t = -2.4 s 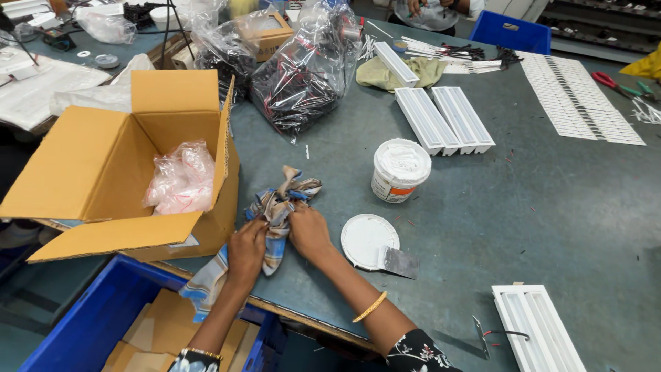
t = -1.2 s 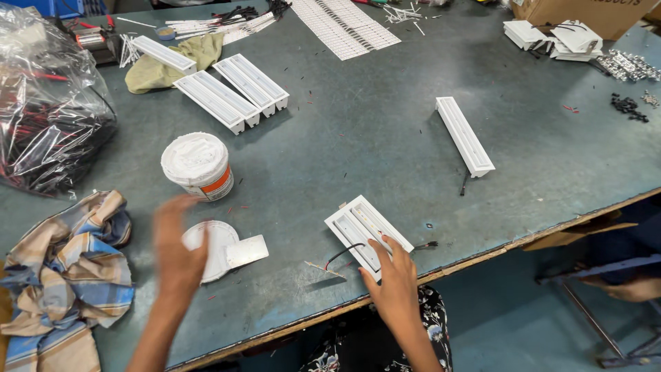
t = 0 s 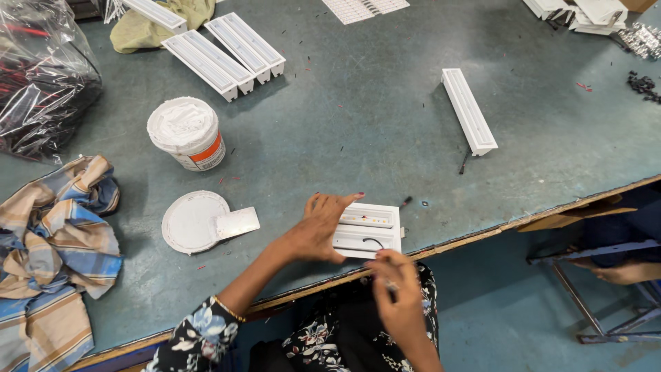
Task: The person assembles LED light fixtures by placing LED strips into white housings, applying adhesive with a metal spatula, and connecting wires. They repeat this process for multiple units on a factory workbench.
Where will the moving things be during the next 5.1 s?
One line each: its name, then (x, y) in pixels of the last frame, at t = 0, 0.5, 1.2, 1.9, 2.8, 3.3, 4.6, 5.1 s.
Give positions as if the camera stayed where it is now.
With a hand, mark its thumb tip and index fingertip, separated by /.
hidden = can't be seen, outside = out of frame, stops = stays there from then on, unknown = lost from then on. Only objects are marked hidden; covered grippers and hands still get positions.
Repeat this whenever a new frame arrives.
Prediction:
white double-channel light housing: (362, 230) (375, 249) (370, 249) (366, 247) (375, 242) (372, 244) (352, 222) (369, 224)
LED strip with wire: (386, 273) (399, 273) (382, 255) (398, 289) (363, 261) (359, 273) (350, 225) (352, 236)
left hand: (341, 262)/(360, 195) (355, 283)/(372, 215) (351, 285)/(356, 217) (352, 285)/(352, 219) (361, 278)/(355, 213) (357, 281)/(353, 214) (347, 237)/(342, 223) (358, 246)/(358, 239)
right hand: (372, 279)/(369, 266) (394, 274)/(384, 258) (400, 260)/(395, 250) (406, 258)/(393, 255) (394, 265)/(391, 249) (387, 268)/(378, 256) (375, 220)/(371, 215) (278, 220)/(271, 197)

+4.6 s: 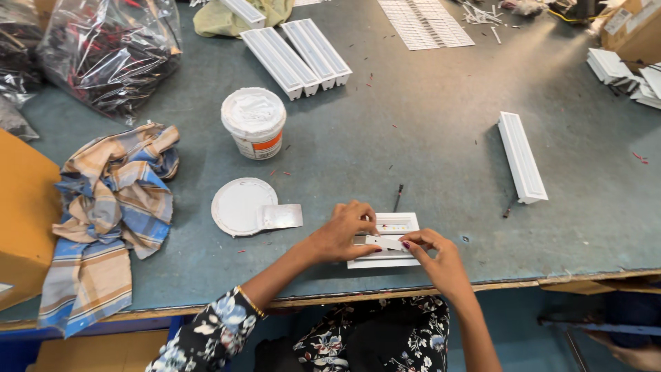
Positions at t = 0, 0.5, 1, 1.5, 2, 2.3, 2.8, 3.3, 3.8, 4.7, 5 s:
white double-channel light housing: (382, 240) (395, 245) (405, 246) (407, 245) (406, 247) (406, 247) (406, 246) (404, 245) (405, 246) (396, 252) (393, 253)
LED strip with wire: (386, 243) (395, 256) (417, 261) (417, 261) (416, 261) (415, 260) (414, 258) (414, 257) (415, 259) (402, 257) (399, 258)
flat metal spatula: (281, 216) (281, 216) (281, 153) (265, 107) (268, 105) (267, 99) (272, 102) (275, 104) (262, 96) (448, 227) (427, 282)
left hand: (378, 253)/(375, 239) (388, 265)/(388, 258) (400, 273)/(399, 266) (402, 269)/(404, 263) (400, 268)/(402, 263) (400, 267)/(402, 261) (399, 266)/(399, 262) (399, 265)/(399, 261) (399, 266)/(397, 262) (376, 253)/(383, 268) (372, 254)/(383, 273)
right hand: (408, 244)/(404, 237) (314, 222)/(311, 198) (311, 156)/(313, 151) (281, 106)/(280, 95) (283, 101)/(282, 93) (288, 93)/(291, 84) (297, 101)/(299, 90) (293, 100)/(289, 86) (281, 96)/(287, 85) (471, 251)/(474, 231) (434, 307)/(443, 287)

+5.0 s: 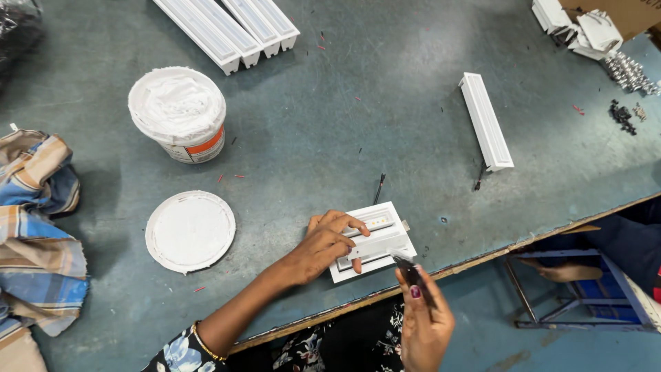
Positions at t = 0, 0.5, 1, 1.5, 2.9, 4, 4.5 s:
flat metal spatula: (410, 274) (387, 265) (386, 263) (384, 266) (432, 255) (415, 264) (449, 251)
left hand: (347, 249)/(360, 263) (353, 258)/(367, 273) (354, 258)/(370, 272) (354, 256)/(370, 269) (363, 259)/(377, 275) (371, 263)/(380, 274) (370, 261)/(381, 275)
right hand: (414, 289)/(419, 266) (394, 290)/(387, 270) (398, 294)/(386, 267) (395, 295)/(383, 271) (431, 258)/(434, 246) (411, 266)/(417, 255) (448, 256)/(452, 243)

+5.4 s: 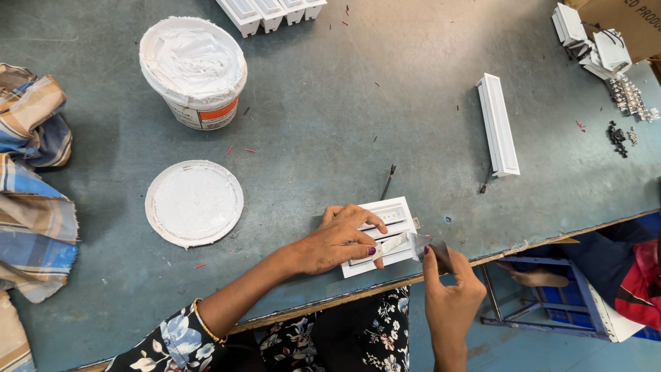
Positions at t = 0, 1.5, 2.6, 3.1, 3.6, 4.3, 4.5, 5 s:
flat metal spatula: (432, 254) (399, 260) (408, 267) (447, 243) (440, 238) (429, 245) (426, 248) (428, 265)
left hand: (373, 253)/(382, 267) (368, 244)/(384, 244) (371, 249)/(381, 263) (377, 252)/(384, 267) (378, 253)/(386, 267) (381, 256)/(386, 270) (383, 257)/(388, 269) (381, 258)/(389, 265)
right hand: (428, 252)/(436, 242) (398, 273)/(400, 270) (421, 275)/(420, 264) (447, 243)/(452, 232) (438, 239)/(447, 227) (428, 248)/(438, 235) (423, 251)/(435, 238) (428, 270)/(436, 256)

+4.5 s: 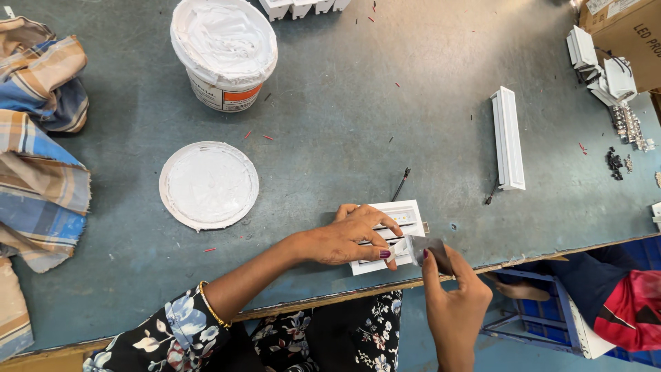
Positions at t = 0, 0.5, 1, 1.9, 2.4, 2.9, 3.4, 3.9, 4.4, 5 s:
flat metal spatula: (431, 253) (432, 270) (413, 276) (401, 271) (405, 268) (406, 268) (447, 246) (429, 241) (451, 257) (412, 266)
left hand: (388, 258)/(390, 271) (386, 259)/(391, 266) (379, 261)/(388, 263) (379, 261)/(386, 261) (378, 261)/(385, 262) (379, 271)/(383, 265) (386, 267)/(385, 260) (382, 267)/(385, 263) (379, 256)/(383, 260) (378, 257)/(381, 259)
right hand: (428, 256)/(440, 244) (432, 275)/(441, 262) (420, 287)/(425, 284) (405, 290)/(409, 291) (419, 285)/(423, 286) (420, 283)/(423, 284) (452, 239)/(458, 224) (431, 233)/(430, 216) (461, 275)/(470, 265) (406, 285)/(410, 266)

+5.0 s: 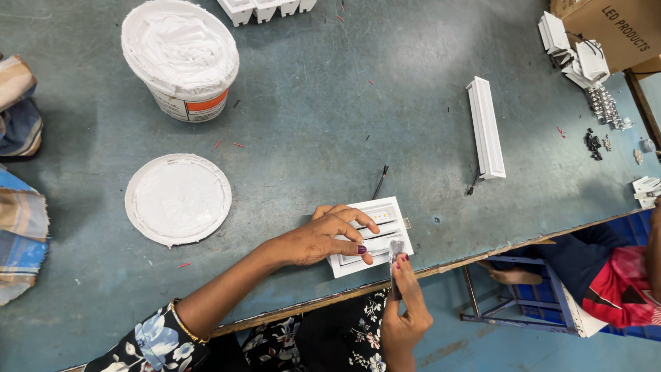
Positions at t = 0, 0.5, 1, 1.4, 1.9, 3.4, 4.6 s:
white double-channel light housing: (368, 238) (367, 237) (368, 236) (368, 236) (365, 235) (353, 222) (341, 215)
LED strip with wire: (375, 246) (374, 245) (376, 244) (375, 244) (369, 237) (353, 222) (347, 221)
flat metal spatula: (397, 262) (396, 268) (380, 265) (390, 272) (287, 187) (229, 189) (229, 189)
left hand: (363, 256)/(367, 258) (364, 256)/(368, 258) (361, 257)/(364, 258) (360, 256)/(364, 259) (362, 248)/(366, 244) (329, 237)/(335, 238) (326, 233)/(311, 229)
right hand: (395, 282)/(397, 262) (395, 291)/(398, 274) (380, 285)/(382, 269) (395, 291)/(396, 275) (309, 185)/(308, 168) (388, 209)/(378, 213) (377, 214)/(372, 211)

